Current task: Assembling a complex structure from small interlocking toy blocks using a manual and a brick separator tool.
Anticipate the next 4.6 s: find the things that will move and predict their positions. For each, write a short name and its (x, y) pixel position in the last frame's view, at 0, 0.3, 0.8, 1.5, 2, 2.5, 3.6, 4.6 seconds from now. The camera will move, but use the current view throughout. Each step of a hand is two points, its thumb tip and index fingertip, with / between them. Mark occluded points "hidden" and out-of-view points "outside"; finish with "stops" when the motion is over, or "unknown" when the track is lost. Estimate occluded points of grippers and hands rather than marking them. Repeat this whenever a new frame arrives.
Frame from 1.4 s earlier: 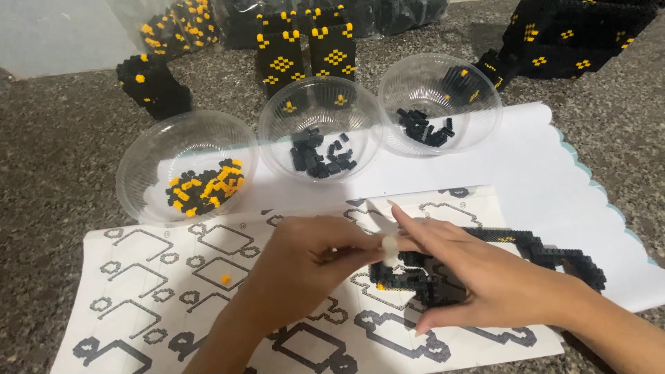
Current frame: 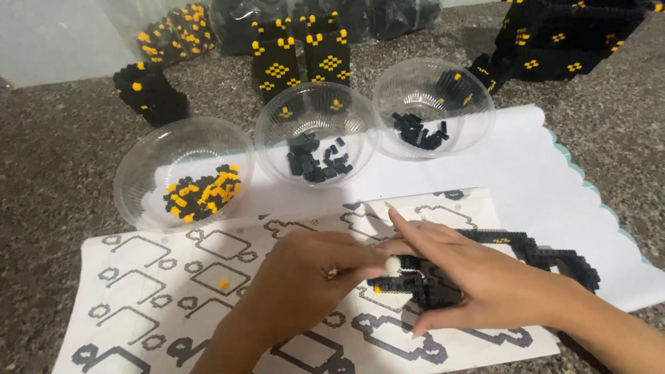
small white plastic hammer: (392, 266) (395, 262) (390, 263) (387, 263) (370, 216) (416, 252) (363, 215) (366, 222)
black and yellow block frame with end loops: (484, 268) (485, 270) (487, 268) (487, 268) (477, 262) (483, 312) (487, 247) (492, 257)
left hand: (376, 266)/(389, 268) (384, 269)/(390, 259) (378, 269)/(381, 261) (379, 272)/(382, 268) (378, 235)/(374, 218) (430, 300)/(422, 268) (388, 246)/(393, 223) (394, 253)/(399, 238)
right hand: (413, 334)/(390, 208) (413, 335)/(390, 209) (415, 334)/(391, 208) (415, 337)/(395, 208) (425, 311)/(414, 188) (494, 353)/(470, 208) (440, 282)/(430, 273) (396, 272)/(447, 274)

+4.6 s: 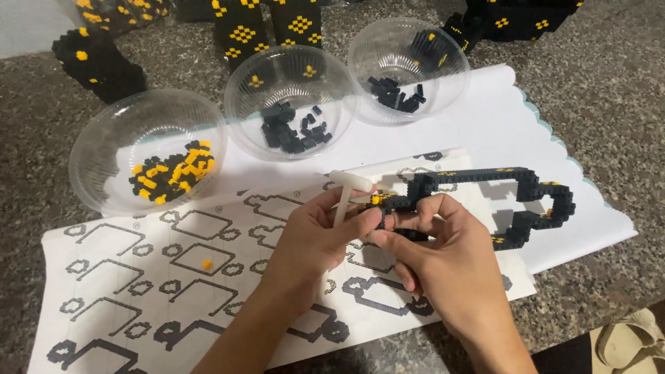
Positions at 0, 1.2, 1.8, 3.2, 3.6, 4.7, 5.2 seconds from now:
small white plastic hammer: (348, 186) (361, 193) (360, 193) (363, 193) (366, 196) stops
left hand: (378, 213)/(381, 200) (377, 212)/(382, 226) (376, 211)/(376, 233) (376, 218)/(385, 218) (377, 219)/(386, 220) (376, 218)/(383, 228) (377, 217)/(345, 238)
right hand: (381, 232)/(430, 228) (380, 236)/(411, 226) (382, 238)/(408, 223) (411, 217)/(397, 225) (408, 214)/(406, 242) (407, 216)/(401, 244) (411, 214)/(404, 232)

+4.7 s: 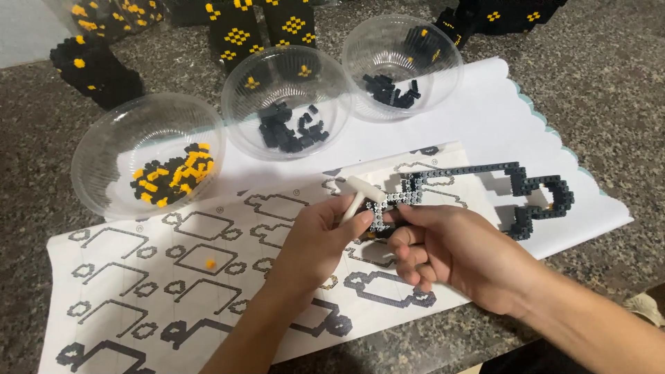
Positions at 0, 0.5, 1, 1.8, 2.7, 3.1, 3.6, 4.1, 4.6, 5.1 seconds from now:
small white plastic hammer: (362, 194) (364, 194) (367, 195) (360, 188) (356, 177) (319, 149) (158, 170) (400, 239) (425, 268) (421, 261)
black and yellow block frame with end loops: (468, 202) (469, 201) (473, 204) (472, 203) (509, 198) (328, 148) (336, 169) (324, 201) (335, 250) (334, 250)
left hand: (370, 213)/(378, 223) (372, 212)/(341, 233) (374, 213)/(337, 231) (377, 216)/(369, 224) (365, 202)/(376, 210) (334, 163)/(353, 144) (186, 169)/(209, 171) (418, 240)/(425, 240) (441, 257)/(440, 247) (439, 252)/(439, 251)
right hand: (401, 210)/(396, 238) (405, 208)/(399, 225) (405, 212)/(398, 223) (395, 214)/(368, 237) (432, 321)/(463, 90) (374, 169)/(368, 122) (387, 165)/(370, 170) (359, 182)/(348, 203) (351, 224)/(328, 214) (357, 221)/(330, 211)

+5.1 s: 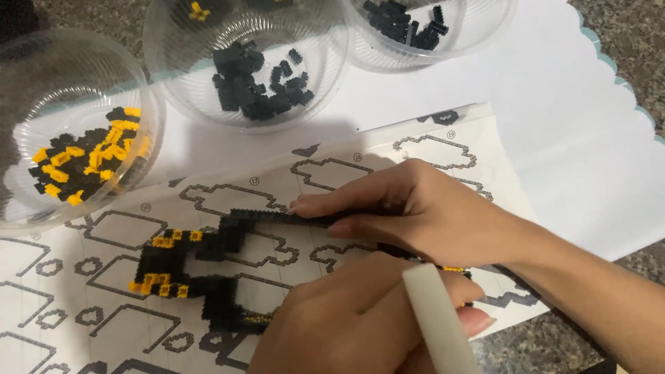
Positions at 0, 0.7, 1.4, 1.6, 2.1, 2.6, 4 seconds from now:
small white plastic hammer: (436, 319) (419, 292) (431, 304) (415, 309) (428, 303) (243, 319) (509, 326)
black and yellow block frame with end loops: (303, 272) (302, 268) (303, 271) (303, 269) (310, 272) (304, 249) (453, 96)
left hand: (470, 309)/(467, 301) (454, 286)/(454, 291) (473, 282)/(474, 292) (469, 284)/(472, 288) (480, 274)/(481, 285) outside/(151, 358) (473, 336)/(499, 281)
right hand: (339, 228)/(298, 212) (336, 217)/(299, 211) (338, 216)/(301, 213) (338, 217)/(301, 213) (339, 232)/(303, 208) (356, 214)/(321, 174) (396, 160)/(369, 75)

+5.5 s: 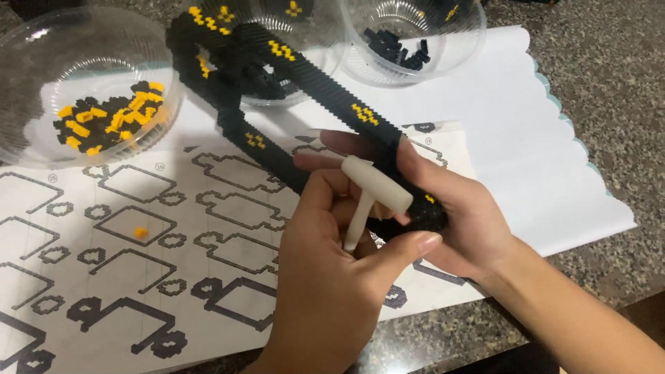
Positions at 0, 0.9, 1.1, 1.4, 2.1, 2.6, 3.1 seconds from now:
small white plastic hammer: (372, 190) (371, 199) (383, 218) (383, 224) (414, 213) (423, 226) (418, 221)
left hand: (427, 234)/(385, 208) (424, 237)/(383, 192) (423, 230)/(383, 199) (424, 234)/(383, 203) (425, 244)/(405, 190) (415, 243)/(396, 201) (427, 237)/(398, 200)
right hand: (400, 143)/(310, 158) (414, 134)/(324, 151) (407, 137)/(319, 152) (414, 130)/(322, 148) (430, 114)/(332, 140) (431, 124)/(331, 145) (439, 122)/(340, 135)

